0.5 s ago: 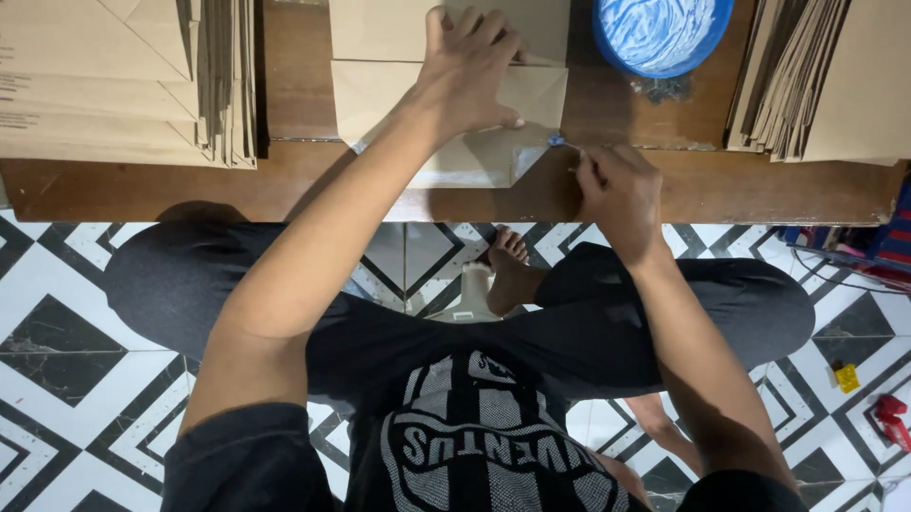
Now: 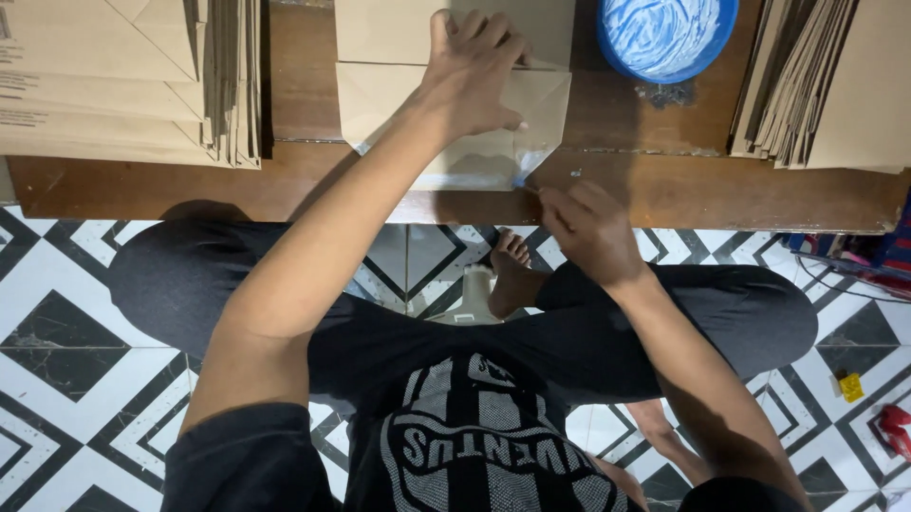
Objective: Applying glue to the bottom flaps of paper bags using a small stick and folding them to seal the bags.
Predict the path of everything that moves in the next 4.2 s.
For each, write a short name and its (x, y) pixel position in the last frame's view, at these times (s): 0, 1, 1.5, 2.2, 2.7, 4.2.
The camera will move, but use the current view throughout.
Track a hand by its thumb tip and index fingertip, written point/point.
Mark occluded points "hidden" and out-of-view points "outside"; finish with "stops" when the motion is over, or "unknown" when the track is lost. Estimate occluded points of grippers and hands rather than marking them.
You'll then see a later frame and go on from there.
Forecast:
brown paper bag: (453, 88) (452, 81) (457, 75) (452, 35) (455, 23) (453, 34)
thin glue stick: (537, 189) (652, 86) (684, 59) (732, 19) stops
left hand: (517, 119)/(518, 63) (517, 112)/(526, 45) (342, 190)/(371, 83) (374, 137)/(374, 74) (398, 80)/(391, 46) (461, 74)/(457, 40)
right hand: (552, 204)/(542, 193) (673, 118)/(664, 89) (664, 37)/(703, 34) (525, 153)/(530, 76) (422, 53)/(452, 3) (497, 38)/outside

